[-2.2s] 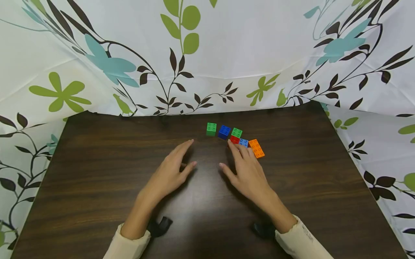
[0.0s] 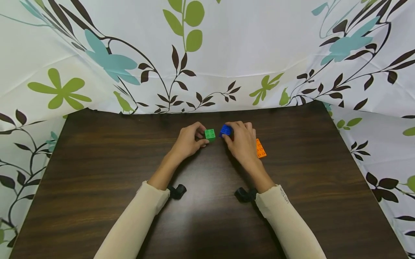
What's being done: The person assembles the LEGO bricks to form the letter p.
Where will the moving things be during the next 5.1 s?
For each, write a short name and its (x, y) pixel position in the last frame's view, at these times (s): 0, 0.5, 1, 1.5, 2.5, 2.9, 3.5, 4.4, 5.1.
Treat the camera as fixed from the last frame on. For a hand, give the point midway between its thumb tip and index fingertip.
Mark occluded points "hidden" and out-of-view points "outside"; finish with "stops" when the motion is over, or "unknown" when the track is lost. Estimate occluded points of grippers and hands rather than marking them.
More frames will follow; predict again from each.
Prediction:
green square LEGO brick: (210, 135) (205, 142) (202, 147) (199, 150) (195, 152) (197, 155) (198, 155) hidden (199, 158)
dark blue square LEGO brick: (226, 131) (222, 132) (219, 135) (213, 140) (201, 148) stops
left hand: (205, 137) (201, 144) (197, 149) (194, 153) (194, 154) stops
right hand: (222, 129) (219, 130) (217, 134) (212, 140) (199, 148) (196, 149) (194, 149) (194, 149) (214, 148)

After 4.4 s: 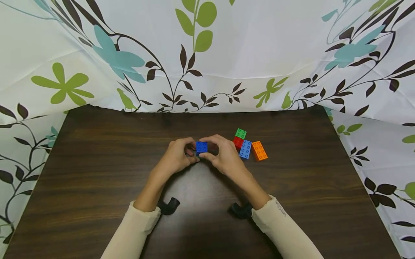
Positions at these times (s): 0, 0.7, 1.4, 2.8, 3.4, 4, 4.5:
left hand: (195, 156) (196, 157) (196, 157) (203, 152) stops
right hand: (197, 149) (216, 149) (237, 144) (246, 151) (249, 152) (250, 148) (243, 145)

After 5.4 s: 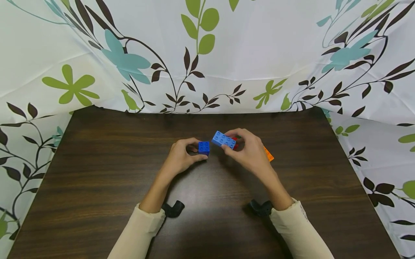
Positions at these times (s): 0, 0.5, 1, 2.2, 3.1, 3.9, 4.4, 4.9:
light blue long LEGO brick: (224, 141) (215, 142) (213, 144) (210, 145) stops
right hand: (223, 142) (215, 144) (211, 145) (207, 146) (206, 146) (211, 146) (221, 143) (228, 133)

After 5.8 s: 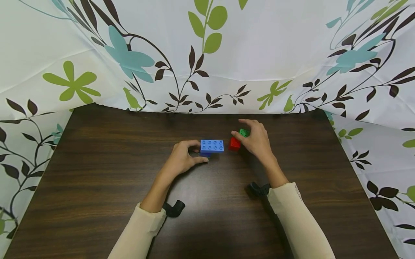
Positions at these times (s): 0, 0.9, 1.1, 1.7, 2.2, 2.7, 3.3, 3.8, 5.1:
red square LEGO brick: (235, 143) (235, 143) (235, 143) (234, 143) (235, 140) (235, 139) (233, 138) (232, 136) (211, 138)
right hand: (236, 127) (229, 137) (228, 139) (232, 144) (232, 141) (233, 137) (235, 137) (235, 135) (211, 136)

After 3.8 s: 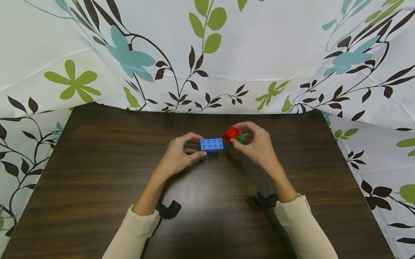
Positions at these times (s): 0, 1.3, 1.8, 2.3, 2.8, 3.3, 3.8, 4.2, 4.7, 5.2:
red square LEGO brick: (231, 135) (211, 135) (206, 138) (204, 141) (209, 139) stops
right hand: (233, 134) (210, 135) (204, 138) (204, 141) (208, 139) stops

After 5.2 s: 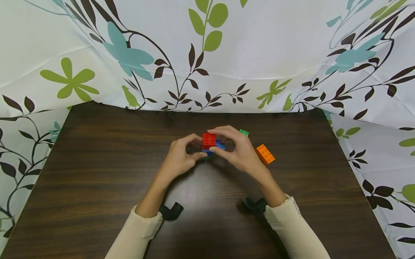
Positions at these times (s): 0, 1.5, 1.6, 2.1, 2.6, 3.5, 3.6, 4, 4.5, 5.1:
green square LEGO brick: (244, 133) (244, 133) (244, 133) (241, 136) (241, 136) (241, 134) (240, 134) (239, 132) (238, 131) (230, 135)
right hand: (208, 141) (239, 126) (240, 126) (239, 130) (237, 132) (238, 128) (238, 128) (237, 126) (237, 123) (231, 128)

